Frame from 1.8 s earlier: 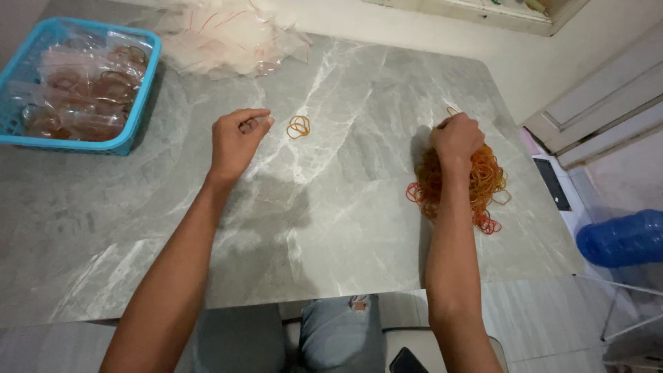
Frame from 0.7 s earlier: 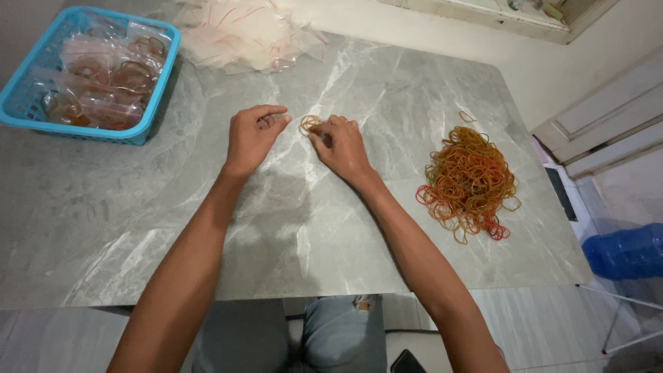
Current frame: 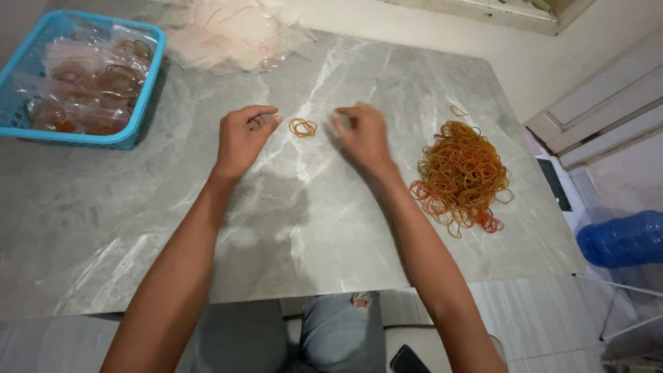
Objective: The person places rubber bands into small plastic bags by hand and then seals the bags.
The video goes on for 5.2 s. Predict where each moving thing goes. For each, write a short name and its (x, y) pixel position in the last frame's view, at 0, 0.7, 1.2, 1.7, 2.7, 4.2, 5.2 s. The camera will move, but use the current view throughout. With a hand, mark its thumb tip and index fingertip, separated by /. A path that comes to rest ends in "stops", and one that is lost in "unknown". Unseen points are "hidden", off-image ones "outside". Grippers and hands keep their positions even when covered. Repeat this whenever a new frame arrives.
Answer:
dark rubber band: hidden hidden (393, 110) (309, 124) stops
right hand: (328, 118)/(331, 115) (441, 130)/(442, 134) (385, 106)/(382, 105) (301, 136)/(302, 135) (406, 131)/(409, 126) (298, 142)/(299, 138) (379, 111)/(378, 111)

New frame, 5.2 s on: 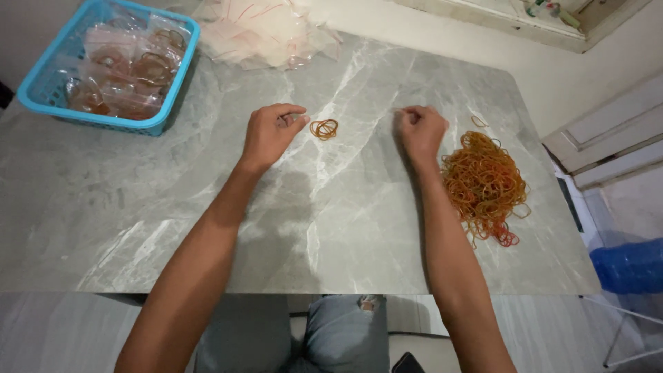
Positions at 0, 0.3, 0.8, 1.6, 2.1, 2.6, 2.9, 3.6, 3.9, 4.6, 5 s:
twisted amber rubber band: (408, 116) (337, 122) (328, 128) hidden hidden hidden hidden hidden hidden hidden hidden
amber rubber band: hidden hidden hidden hidden hidden (440, 148) (440, 148) (439, 146) (439, 146) (333, 127) (325, 128)
right hand: (401, 116)/(399, 115) (338, 120)/(336, 116) (317, 143)/(323, 135) (447, 135)/(454, 138) (450, 116)/(451, 115) (333, 124)/(332, 120) (314, 137)/(318, 134) (407, 130)/(418, 138) (434, 143)/(450, 147) (338, 125)/(338, 124) (320, 132)/(322, 126)

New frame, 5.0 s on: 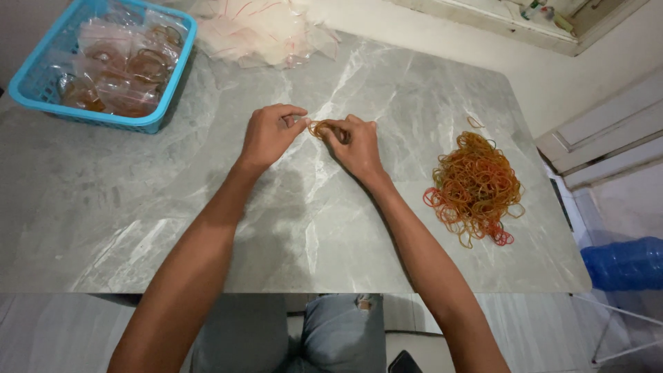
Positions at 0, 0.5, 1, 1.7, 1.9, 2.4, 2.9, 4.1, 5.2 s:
yellowish rubber band: hidden hidden hidden (455, 122) (402, 114) (327, 126) hidden hidden hidden
left hand: (307, 122)/(307, 115) (306, 122)/(307, 116) (306, 123)/(307, 114) (306, 122)/(307, 114) (307, 122)/(306, 115) (306, 121)/(305, 114) (304, 121)/(305, 114) (260, 101)/(256, 105) (306, 115)/(300, 119)
right hand: (320, 131)/(322, 125) (424, 132)/(428, 134) (465, 140)/(475, 144) (452, 118)/(454, 118) (398, 112)/(397, 108) (331, 126)/(331, 124) (315, 133)/(322, 130) (318, 137)/(321, 130) (305, 145)/(313, 134)

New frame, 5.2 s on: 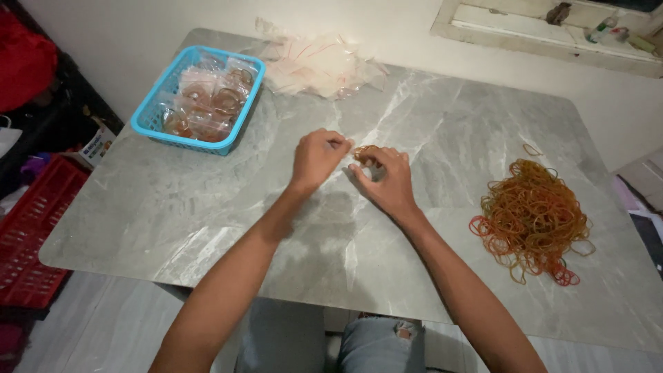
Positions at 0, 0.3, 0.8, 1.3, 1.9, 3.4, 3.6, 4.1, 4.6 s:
small clear zip bag: (340, 145) (359, 152) (370, 150) (369, 154) (371, 159) (357, 156) (360, 152) (344, 144) (347, 147)
left hand: (351, 143)/(345, 145) (363, 148)/(358, 153) (373, 156)/(360, 142) (360, 155)/(358, 154) (364, 175)/(377, 143) (358, 175)/(364, 148) (364, 163)/(361, 140) (350, 160)/(351, 129) (348, 163)/(354, 135)
right hand: (348, 169)/(355, 159) (357, 163)/(360, 160) (375, 153)/(373, 152) (368, 154)/(369, 147) (373, 159)/(375, 151) (356, 174)/(358, 156) (368, 159)/(368, 148) (366, 166)/(380, 163) (377, 166)/(380, 166)

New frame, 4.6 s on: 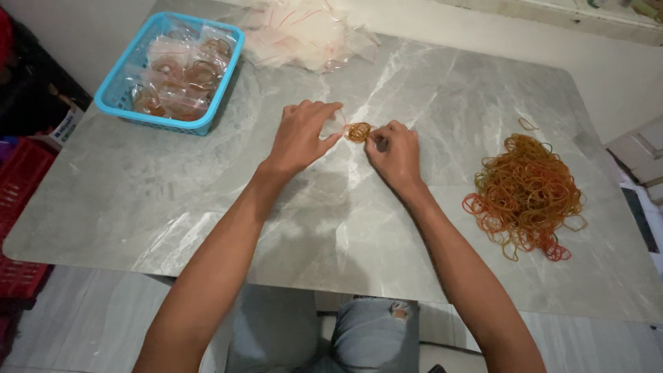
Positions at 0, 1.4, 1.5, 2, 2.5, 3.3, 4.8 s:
small clear zip bag: (335, 122) (340, 125) (340, 124) (345, 130) (350, 132) (348, 126) (335, 114)
left hand: (336, 139)/(342, 109) (345, 139)/(349, 106) (344, 137)/(349, 106) (346, 145)/(353, 114) (359, 149)/(365, 117) (362, 140)/(364, 111) (348, 126)/(344, 99)
right hand: (367, 142)/(370, 141) (367, 136)/(369, 133) (366, 136)/(369, 133) (363, 135)/(363, 133) (358, 134)/(358, 134) (380, 120)/(362, 122) (375, 141)/(376, 139)

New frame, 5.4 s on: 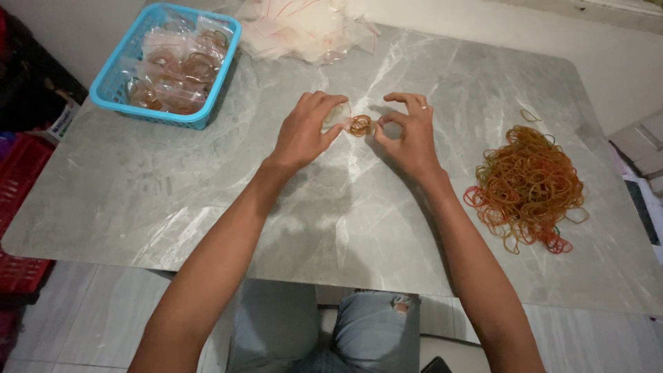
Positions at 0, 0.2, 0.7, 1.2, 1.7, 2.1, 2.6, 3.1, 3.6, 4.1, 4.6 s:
small clear zip bag: (338, 115) (342, 121) (352, 127) (349, 116) (326, 102) (332, 107) (348, 117) (351, 122) (350, 121) (350, 124) (356, 129)
left hand: (340, 130)/(348, 102) (341, 135)/(351, 107) (357, 143)/(367, 114) (360, 128)/(356, 103) (340, 111)/(335, 89) (341, 120)/(338, 94) (349, 132)/(352, 103) (357, 136)/(361, 108) (357, 132)/(357, 105) (361, 136)/(363, 111) (359, 145)/(366, 118)
right hand: (378, 129)/(380, 127) (371, 132)/(375, 130) (360, 131)/(359, 132) (385, 106)/(379, 112) (368, 139)/(366, 134) (374, 121)/(375, 122) (365, 118)/(362, 118) (365, 121)/(365, 118) (379, 112)/(358, 124) (364, 124)/(360, 124) (363, 128)/(358, 137)

